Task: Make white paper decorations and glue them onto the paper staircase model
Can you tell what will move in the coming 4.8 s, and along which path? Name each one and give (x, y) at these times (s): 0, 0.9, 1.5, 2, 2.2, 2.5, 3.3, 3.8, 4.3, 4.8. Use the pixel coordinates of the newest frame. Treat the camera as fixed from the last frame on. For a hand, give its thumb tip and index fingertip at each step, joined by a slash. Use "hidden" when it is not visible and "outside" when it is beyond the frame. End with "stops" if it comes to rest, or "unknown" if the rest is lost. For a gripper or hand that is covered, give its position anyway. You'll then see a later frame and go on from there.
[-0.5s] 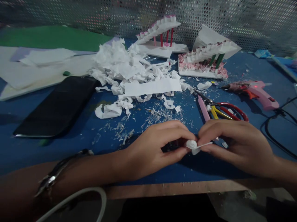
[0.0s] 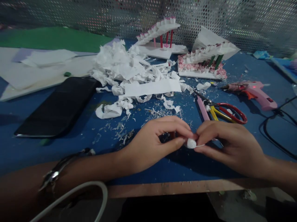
small white paper flower: (192, 144) (192, 144) (181, 127) (175, 133) (174, 133) (174, 132) (173, 132) (173, 132) (174, 132) (173, 128)
pink hot glue gun: (252, 91) (252, 91) (252, 91) (252, 80) (244, 84) (233, 88) (195, 104) (198, 106) (212, 97) (242, 88)
left hand: (183, 138)/(193, 143) (191, 140)/(195, 138) (174, 134)/(180, 132) (170, 135)/(172, 136) (167, 136)/(171, 135) (168, 135)/(171, 134) (169, 135)/(170, 135) (170, 135)/(170, 134) (169, 135)/(171, 135) (167, 132)/(169, 130)
right hand: (194, 149)/(199, 150) (198, 142)/(197, 143) unknown

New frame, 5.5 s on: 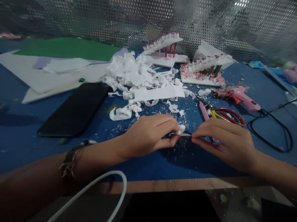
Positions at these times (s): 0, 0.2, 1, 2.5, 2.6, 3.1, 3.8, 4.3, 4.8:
small white paper flower: (182, 130) (182, 130) (183, 133) (187, 140) (186, 141) (184, 143) (184, 137) (185, 140) (185, 141)
left hand: (176, 133)/(177, 133) (177, 135)/(178, 133) (176, 139)/(179, 136) (182, 146)/(197, 125) (183, 146)/(199, 125) (183, 147)/(200, 128) (181, 139)/(193, 107) (181, 141)/(196, 109) (181, 142)/(195, 108)
right hand: (196, 138)/(194, 140) (195, 139)/(193, 139) (195, 141)/(194, 140) (195, 141)/(197, 146) (195, 141)/(197, 146) (195, 142)/(197, 147) (190, 143)/(191, 138) (191, 141)/(191, 141) (193, 138)/(193, 138)

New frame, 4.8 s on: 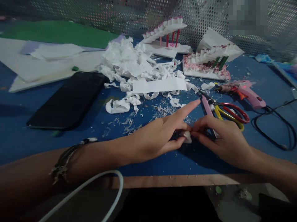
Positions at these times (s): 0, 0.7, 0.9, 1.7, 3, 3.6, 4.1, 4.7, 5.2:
small white paper flower: (187, 136) (188, 142) (190, 142) (192, 137) (190, 133) (194, 139) (192, 137) (192, 131) (193, 127)
left hand: (182, 138)/(199, 102) (187, 145)/(199, 106) (191, 149)/(200, 111) (192, 140)/(190, 142) (193, 134)/(193, 124) (194, 139)/(193, 138) (199, 152)/(189, 139) (198, 139)/(188, 153) (196, 130)/(188, 145)
right hand: (195, 134)/(195, 134) (190, 145)/(183, 138) (191, 145)/(187, 141) (195, 139)/(187, 132) (207, 120)/(197, 122) (199, 151)/(196, 133) (194, 140)/(192, 137) (189, 137)/(192, 138) (195, 135)/(190, 129)

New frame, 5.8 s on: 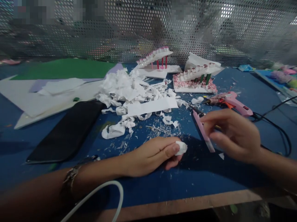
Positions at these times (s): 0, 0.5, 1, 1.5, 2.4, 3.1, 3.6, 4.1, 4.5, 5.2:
small white paper flower: (181, 147) (178, 139) (171, 132) (171, 151) (167, 150) (173, 139) (175, 131) (175, 128) (174, 126) (173, 126)
pink marker pen: (203, 131) (200, 133) (233, 132) (221, 159) (215, 165) (215, 160) (215, 157) (212, 154) (208, 144) (210, 131)
left hand: (184, 146)/(176, 165) (176, 138)/(185, 137) (171, 136)/(173, 143) (177, 153)/(165, 157) (169, 155)/(158, 157) (176, 144)/(168, 151) (175, 133)/(171, 149) (176, 131)/(175, 144) (176, 129)/(174, 140) (172, 125)/(167, 141)
right hand: (204, 136)/(197, 125) (205, 128)/(196, 127) (216, 131)/(213, 127) (213, 169)/(196, 161) (206, 175)/(185, 160) unknown

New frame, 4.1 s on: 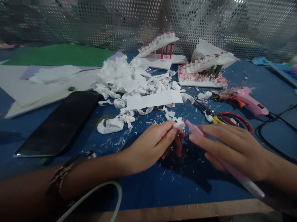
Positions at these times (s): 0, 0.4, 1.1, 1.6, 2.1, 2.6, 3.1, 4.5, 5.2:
small white paper flower: (179, 125) (178, 123) (177, 123) (179, 107) (181, 119) stops
pink marker pen: (223, 158) (217, 146) (221, 132) (202, 113) (205, 130) (204, 119) (202, 123) (203, 125) (202, 125)
left hand: (181, 129)/(178, 144) (180, 127)/(178, 139) (177, 122)/(169, 140) (177, 111)/(173, 119) (184, 122)/(173, 137) (183, 123)/(174, 137) (183, 122)/(174, 137) (183, 120)/(172, 136) (178, 120)/(170, 134)
right hand: (206, 150)/(191, 140) (203, 142)/(190, 131) (204, 125)/(192, 120) (206, 129)/(191, 123) (205, 133)/(197, 125) (206, 127)/(201, 118) (208, 127)/(203, 118) (208, 129)/(201, 118) (207, 129)/(200, 116)

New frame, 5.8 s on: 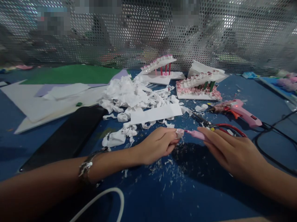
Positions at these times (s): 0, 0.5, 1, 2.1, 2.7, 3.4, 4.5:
pink marker pen: (200, 136) (200, 140) (207, 137) (203, 130) (203, 136) (205, 135) (201, 131)
left hand: (177, 133)/(170, 147) (178, 134)/(169, 150) (186, 140)/(179, 148) (184, 135)/(171, 147) (184, 137)/(166, 146) (185, 135)/(177, 150) (187, 137)/(185, 152)
right hand: (204, 143)/(197, 131) (206, 143)/(198, 131) (214, 141)/(204, 133) (214, 140)/(207, 127) (212, 140)/(205, 127) (213, 141)/(206, 127) (211, 141)/(204, 127)

